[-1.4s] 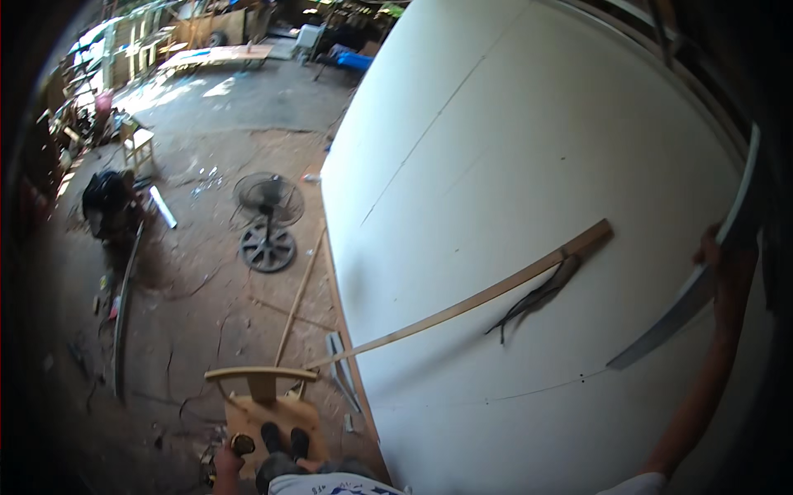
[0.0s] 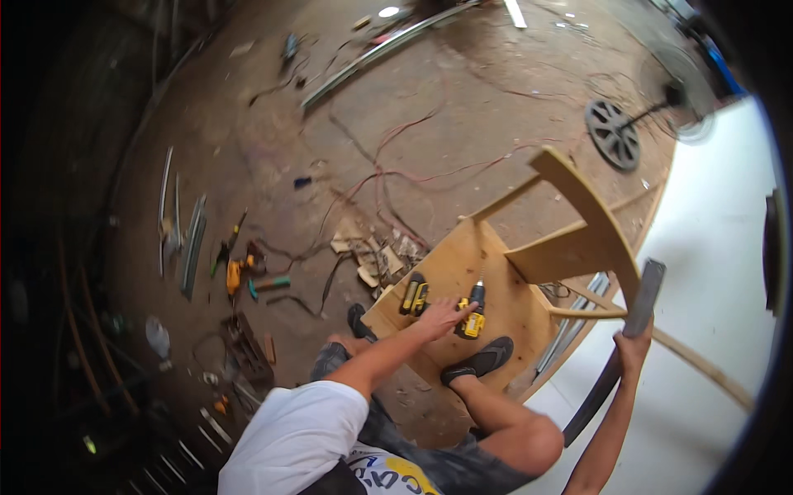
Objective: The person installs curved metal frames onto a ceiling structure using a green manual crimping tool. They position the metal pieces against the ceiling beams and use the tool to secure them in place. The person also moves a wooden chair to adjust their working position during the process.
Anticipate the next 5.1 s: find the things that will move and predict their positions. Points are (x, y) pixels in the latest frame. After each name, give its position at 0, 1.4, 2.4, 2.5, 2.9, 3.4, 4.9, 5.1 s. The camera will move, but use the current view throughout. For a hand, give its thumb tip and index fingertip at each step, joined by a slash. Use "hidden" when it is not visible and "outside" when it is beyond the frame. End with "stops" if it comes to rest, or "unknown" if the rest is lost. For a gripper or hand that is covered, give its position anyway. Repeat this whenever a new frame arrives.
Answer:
short metal channel: (618, 365) (515, 341) (234, 99) (225, 103) (217, 124) (210, 125) (284, 406) (385, 407)
green-handled crimping tool: hidden (217, 260) (217, 260) (217, 260) (217, 260) (232, 261) (268, 179) (264, 166)
left hand: (451, 321)/(478, 304) (241, 348)/(245, 332) (211, 259)/(211, 258) (202, 246)/(202, 246) (216, 243)/(214, 249) (240, 258)/(240, 261) (263, 181)/(273, 177) (259, 169)/(265, 159)
right hand: (621, 334)/(646, 306) (484, 318)/(502, 290) (225, 111)/(227, 100) (218, 114)/(217, 103) (223, 126)/(219, 117) (217, 115)/(214, 108) (286, 382)/(296, 385) (366, 377)/(370, 376)

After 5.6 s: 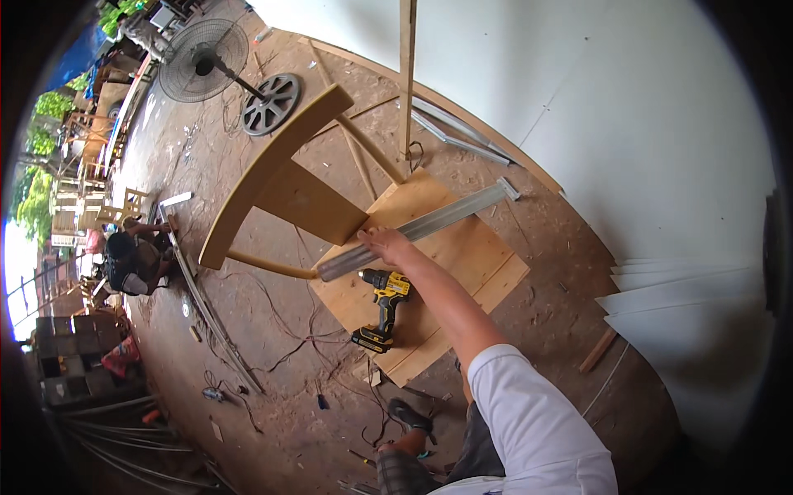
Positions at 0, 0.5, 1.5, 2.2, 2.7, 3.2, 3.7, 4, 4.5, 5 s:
green-handled crimping tool: (332, 476) outside outside (541, 465) (594, 414) (607, 400) (626, 373) (631, 358) (617, 378) (592, 439)
left hand: outside outside outside/(430, 489) (477, 477)/(469, 464) (483, 469)/(487, 463) (466, 476)/(473, 461) (494, 451)/(489, 445) (503, 429)/(495, 426) (510, 443)/(507, 440) (499, 467)/(497, 459)
right hand: (379, 254)/(359, 235) (557, 422)/(553, 414) (538, 431)/(530, 425) (543, 428)/(535, 400) (598, 373)/(591, 346) (617, 360)/(607, 334) (632, 333)/(621, 310) (636, 318)/(623, 295) (625, 334)/(604, 303) (601, 396)/(571, 363)

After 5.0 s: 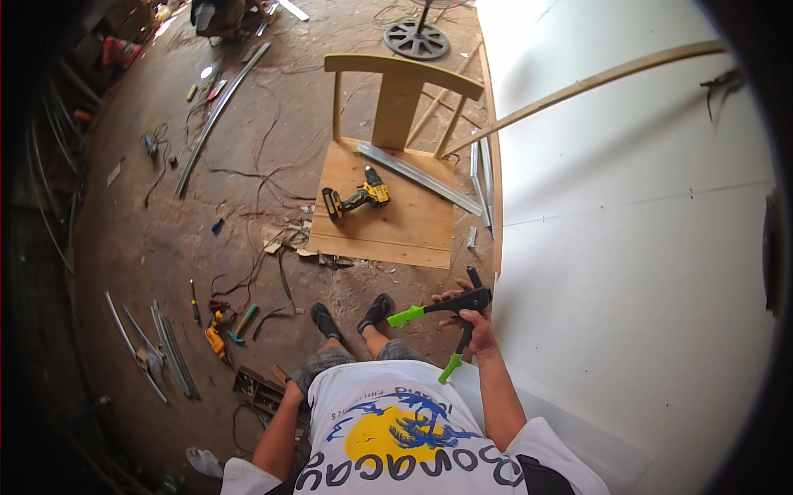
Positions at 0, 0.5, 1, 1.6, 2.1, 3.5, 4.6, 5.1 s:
yellow and black cordless drill: (358, 197) (358, 197) (358, 197) (358, 197) (358, 197) (358, 197) (356, 201) (358, 181)
green-handled crimping tool: (455, 314) (462, 319) (472, 321) (468, 342) (484, 346) (390, 234) (309, 271) (307, 266)
left hand: (304, 381)/(307, 374) (285, 386)/(286, 379) (290, 392)/(294, 390) (487, 326)/(496, 311) (492, 335)/(500, 324) (392, 263)/(379, 213) (317, 291)/(298, 258) (317, 283)/(298, 252)
right hand: (464, 312)/(459, 282) (471, 315)/(467, 289) (479, 328)/(476, 299) (455, 359)/(481, 330) (474, 367)/(476, 337) (378, 241)/(396, 218) (365, 195)/(382, 202) (424, 189)/(430, 178)

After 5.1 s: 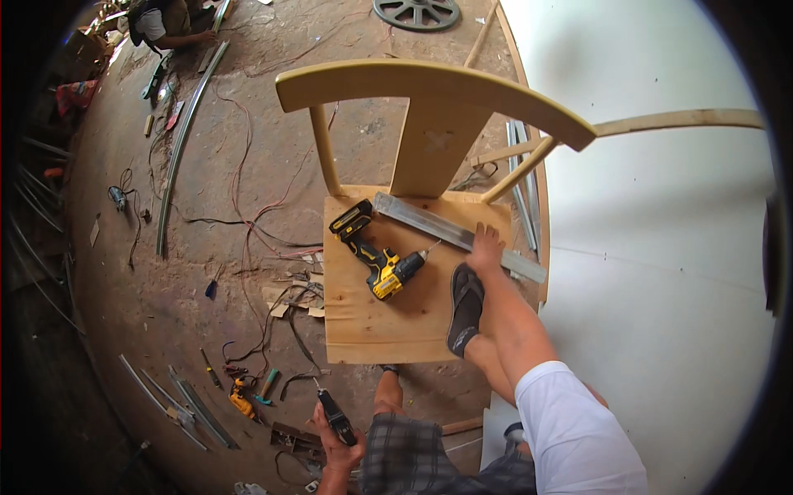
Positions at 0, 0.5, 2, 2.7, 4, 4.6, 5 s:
short metal channel: (460, 236) (546, 227) hidden hidden hidden hidden hidden
left hand: (353, 433)/(319, 404) (355, 437)/(320, 386) unknown
right hand: (471, 248)/(478, 230) (559, 252)/(559, 221) unknown

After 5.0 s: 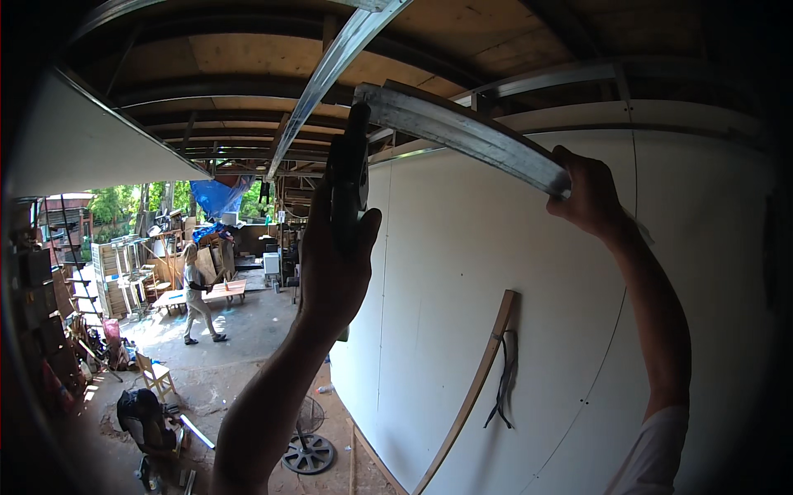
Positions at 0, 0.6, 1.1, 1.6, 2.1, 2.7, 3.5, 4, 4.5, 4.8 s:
short metal channel: (492, 142) (472, 191) (446, 249) (420, 321) (500, 77) (502, 57) (503, 59) (505, 59) (505, 53) (498, 60)
green-handled crimping tool: (351, 186) (334, 225) (322, 286) (310, 329) (370, 112) (385, 81) (387, 82) (383, 80) (387, 75) (377, 75)
left hand: (372, 219)/(340, 172) (364, 249)/(350, 253) (330, 293)/(325, 286) (322, 356)/(297, 312) (395, 114)/(384, 103) (407, 73)/(398, 79) (409, 73)/(399, 79) (408, 72)/(397, 76) (410, 74)/(398, 82) (395, 73)/(387, 81)
right hand: (557, 198)/(554, 169) (528, 237)/(530, 213) (501, 297)/(486, 258) (464, 364)/(464, 342) (545, 115)/(554, 102) (540, 102)/(547, 81) (546, 102)/(549, 74) (546, 100)/(550, 71) (555, 95)/(555, 61) (545, 104)/(550, 74)

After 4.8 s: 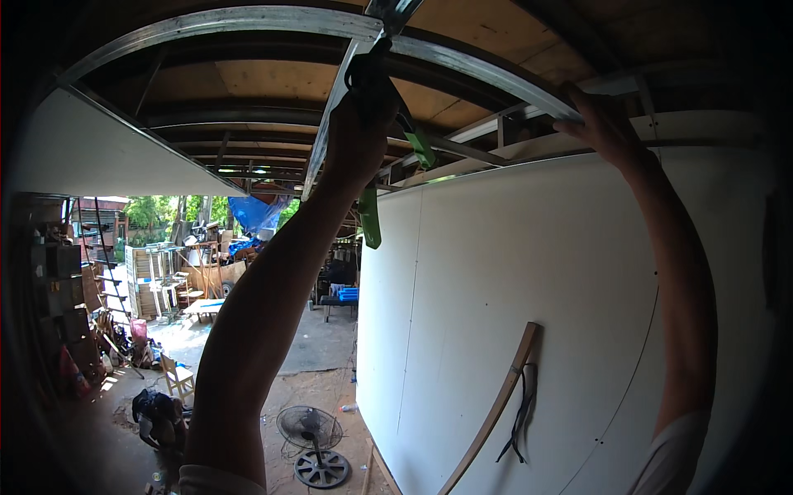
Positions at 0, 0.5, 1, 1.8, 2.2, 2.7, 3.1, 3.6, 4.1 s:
short metal channel: (506, 78) (503, 78) (501, 73) (493, 70) (482, 71) (484, 71) (486, 72) (484, 69) (483, 78)
green-handled crimping tool: (377, 103) (377, 100) (379, 101) (405, 105) (385, 102) (374, 86) (377, 85) (369, 83) (338, 80)
left hand: (393, 99)/(388, 108) (394, 101)/(387, 108) (399, 100)/(391, 109) (423, 91)/(416, 100) (401, 101)/(390, 105) (374, 101)/(368, 83) (384, 95)/(373, 80) (364, 101)/(363, 69) (332, 94)/(343, 62)
right hand: (560, 122)/(561, 89) (554, 125)/(557, 92) (555, 117)/(554, 86) (539, 106)/(544, 83) (527, 94)/(532, 76) (532, 98)/(533, 82) (534, 98)/(534, 80) (533, 95)/(534, 79) (532, 109)/(533, 93)

